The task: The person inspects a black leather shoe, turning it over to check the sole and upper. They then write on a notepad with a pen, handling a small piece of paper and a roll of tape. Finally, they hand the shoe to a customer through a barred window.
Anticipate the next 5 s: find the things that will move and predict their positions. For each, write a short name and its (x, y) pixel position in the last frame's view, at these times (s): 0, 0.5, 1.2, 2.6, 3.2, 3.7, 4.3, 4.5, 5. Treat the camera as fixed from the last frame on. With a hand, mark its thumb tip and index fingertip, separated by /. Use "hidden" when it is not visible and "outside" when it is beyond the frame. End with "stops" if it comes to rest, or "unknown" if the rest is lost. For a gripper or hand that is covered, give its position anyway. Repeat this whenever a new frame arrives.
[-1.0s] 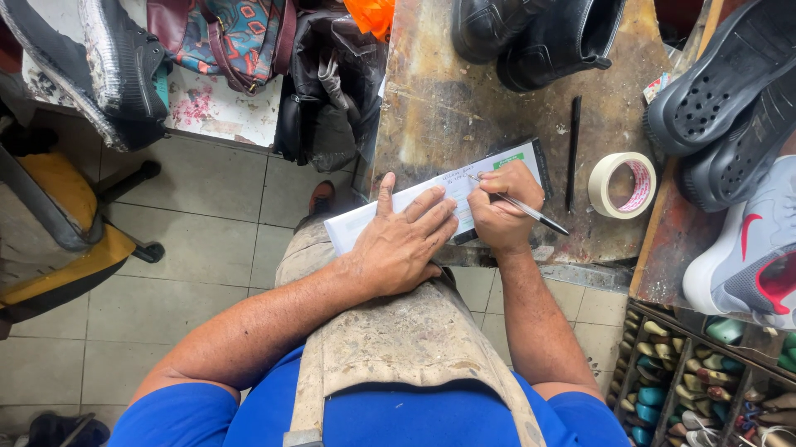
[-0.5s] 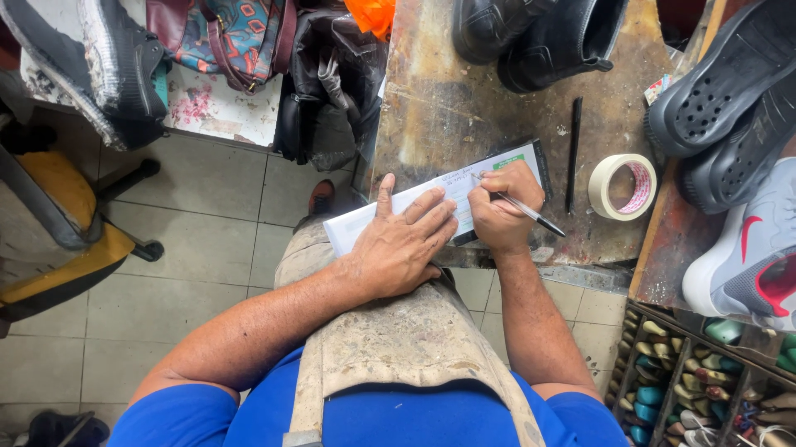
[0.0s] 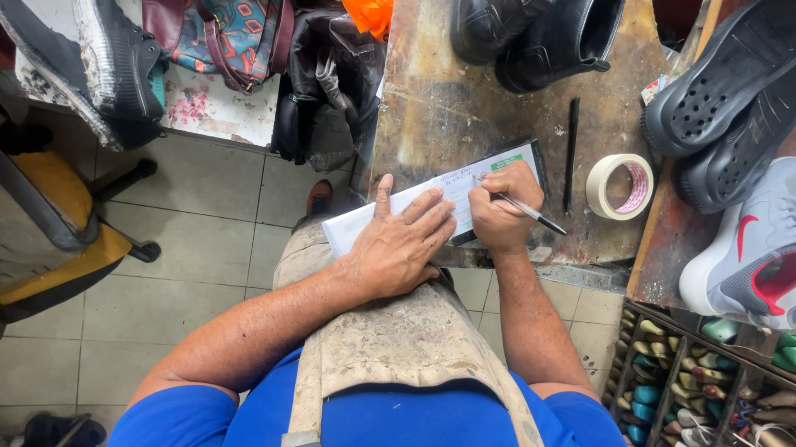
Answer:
white receipt pad with green label: (435, 202) (433, 209) (443, 208) (454, 218) (441, 216) (434, 211) (467, 227) (442, 207) (437, 203)
clear ballpoint pen with black cap: (524, 209) (584, 217) (568, 257) (574, 161) (593, 120) stops
black marker pen: (571, 155) (571, 155) (571, 155) (571, 155) (591, 186) (613, 294) (620, 228) (625, 225) (616, 262)
roll of masking tape: (619, 186) (619, 186) (619, 186) (619, 186) (619, 186) (619, 186) (618, 186) (616, 188) (593, 217)
left hand: (434, 276)/(452, 224) (433, 275)/(450, 225) (468, 246)/(454, 218) (396, 233)/(402, 191) (410, 204)/(405, 198) (413, 219)/(415, 172) (478, 263)/(475, 219) (470, 255)/(471, 209) (470, 228)/(467, 193)
right hand: (485, 183)/(487, 192) (543, 192)/(554, 195) (551, 231)/(554, 228) (588, 158)/(581, 145) (590, 206)/(596, 174) (607, 292)/(621, 279) (598, 232)/(601, 223) (605, 222)/(608, 223) (588, 252)/(597, 259)

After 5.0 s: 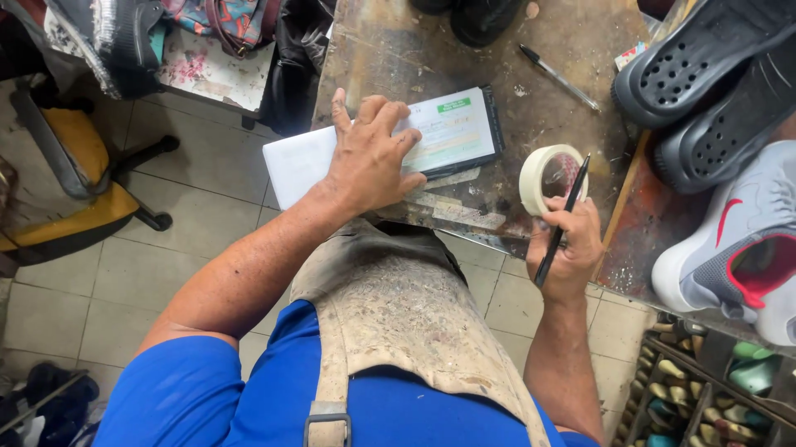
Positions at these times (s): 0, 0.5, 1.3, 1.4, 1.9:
black marker pen: (562, 221) (545, 231) (569, 240) (575, 242) (594, 247)
roll of masking tape: (552, 181) (534, 188) (545, 186) (547, 186) (551, 189)
left hand: (419, 180)/(413, 140) (415, 179)/(405, 143) (422, 171)/(421, 136) (426, 173)/(426, 131) (423, 169)/(418, 122)
right hand: (536, 212)/(544, 219) (520, 222)/(529, 230) (534, 225)/(549, 233) (537, 226)/(552, 233) (549, 231)/(564, 235)

